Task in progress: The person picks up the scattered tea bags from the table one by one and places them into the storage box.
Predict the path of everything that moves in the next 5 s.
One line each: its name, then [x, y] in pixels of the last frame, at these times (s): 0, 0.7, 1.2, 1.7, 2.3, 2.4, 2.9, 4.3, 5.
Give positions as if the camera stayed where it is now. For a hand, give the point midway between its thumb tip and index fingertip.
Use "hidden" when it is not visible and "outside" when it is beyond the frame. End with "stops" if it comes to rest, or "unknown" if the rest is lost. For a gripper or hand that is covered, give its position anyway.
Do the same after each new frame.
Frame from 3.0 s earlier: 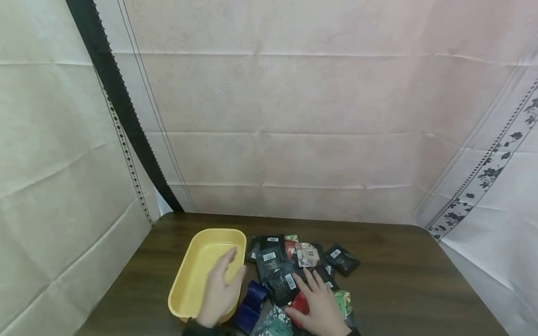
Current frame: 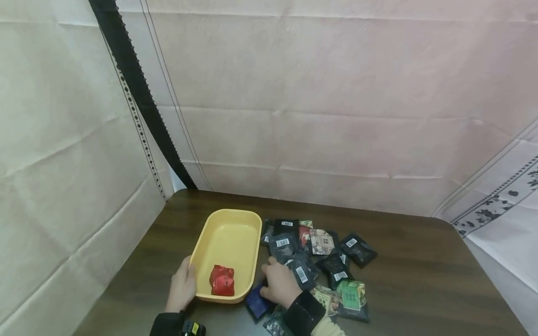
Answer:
dark blue tea bag: [257, 301] [229, 270] [231, 249] stops
black tea bag with barcode: [301, 274] [301, 274] [301, 274] [285, 276] [282, 258] [270, 249] [219, 257] [211, 265] [211, 265]
small black tea bag: [337, 271] [337, 271] [337, 271] [337, 271] [337, 271] [337, 271] [337, 271] [330, 240] [225, 246]
right hand: [262, 285] [230, 258] [245, 253] [281, 272] [280, 255] [267, 252] [216, 254] [318, 255] [224, 254]

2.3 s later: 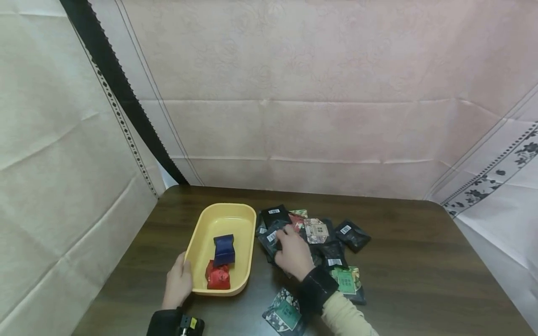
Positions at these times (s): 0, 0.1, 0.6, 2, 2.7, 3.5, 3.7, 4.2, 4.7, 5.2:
black tea bag with barcode: [277, 250] [265, 242] [214, 253] [206, 261] stops
small black tea bag: [333, 256] [333, 256] [333, 256] [324, 230] [218, 242] [237, 262] stops
white patterned tea bag: hidden [299, 260] [299, 260] [299, 260] [299, 260] [291, 257] [290, 257] [292, 255] [237, 245] [222, 276]
right hand: [275, 248] [262, 246] [210, 251] [313, 246] [219, 250] [274, 248] [286, 254] [291, 252] [240, 243] [207, 251]

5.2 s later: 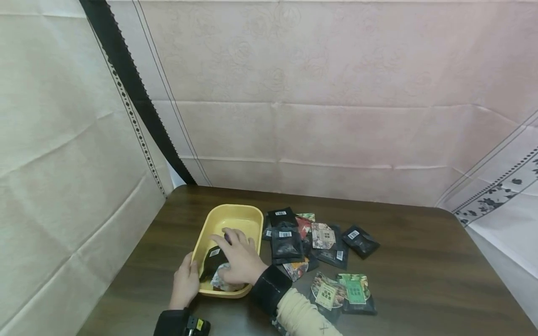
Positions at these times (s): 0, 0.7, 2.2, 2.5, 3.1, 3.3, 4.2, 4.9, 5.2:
black tea bag with barcode: [287, 244] [276, 242] [259, 230] [239, 232] stops
black tea bag with barcode: [282, 217] [282, 217] [282, 217] [282, 217] [282, 217] [282, 217] [272, 219] [241, 216] [221, 235]
right hand: [215, 252] [270, 245] [260, 228] [240, 230] [228, 224] [251, 212] [271, 220] [244, 217] [220, 233]

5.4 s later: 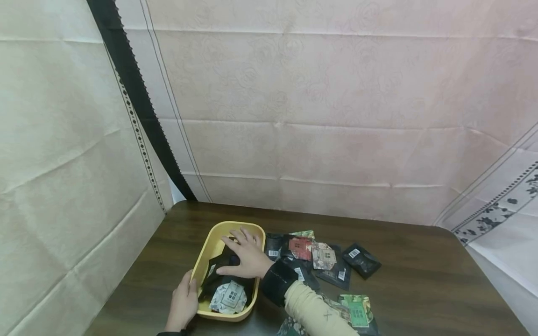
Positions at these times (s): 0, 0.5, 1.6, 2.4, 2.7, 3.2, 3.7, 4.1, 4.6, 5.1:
black tea bag with barcode: [301, 274] [282, 265] [275, 250] [213, 278] stops
small black tea bag: [362, 261] [362, 261] [362, 261] [362, 261] [362, 261] [362, 261] [350, 254] [352, 258] [351, 247] [297, 235]
right hand: [219, 253] [269, 260] [270, 255] [218, 243] [229, 244] [291, 239] [343, 249] [353, 258] [352, 248] [298, 237]

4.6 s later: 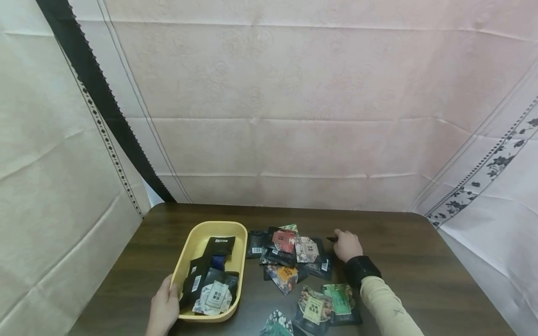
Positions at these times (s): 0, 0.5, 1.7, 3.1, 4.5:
small black tea bag: [333, 239] [279, 231] [215, 264] stops
tea bag with bright green label: [340, 302] [340, 302] [340, 302] [331, 298] [216, 259]
right hand: [334, 240] [280, 233] [237, 262] [339, 310] [208, 257]

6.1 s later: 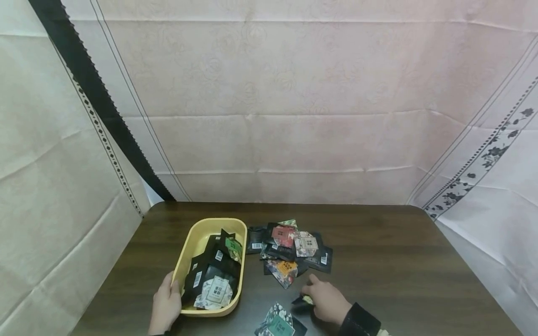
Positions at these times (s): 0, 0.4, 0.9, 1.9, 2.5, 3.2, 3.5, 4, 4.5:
tea bag with pale yellow label: [305, 301] [292, 281] [231, 252] [199, 232] stops
beige patterned tea bag: [306, 244] [306, 244] [306, 244] [306, 244] [301, 242] [304, 234] [295, 226] [240, 228] [201, 230]
right hand: [307, 302] [292, 280] [233, 252] [233, 244] [293, 241] [304, 238] [295, 230] [241, 230] [205, 243]

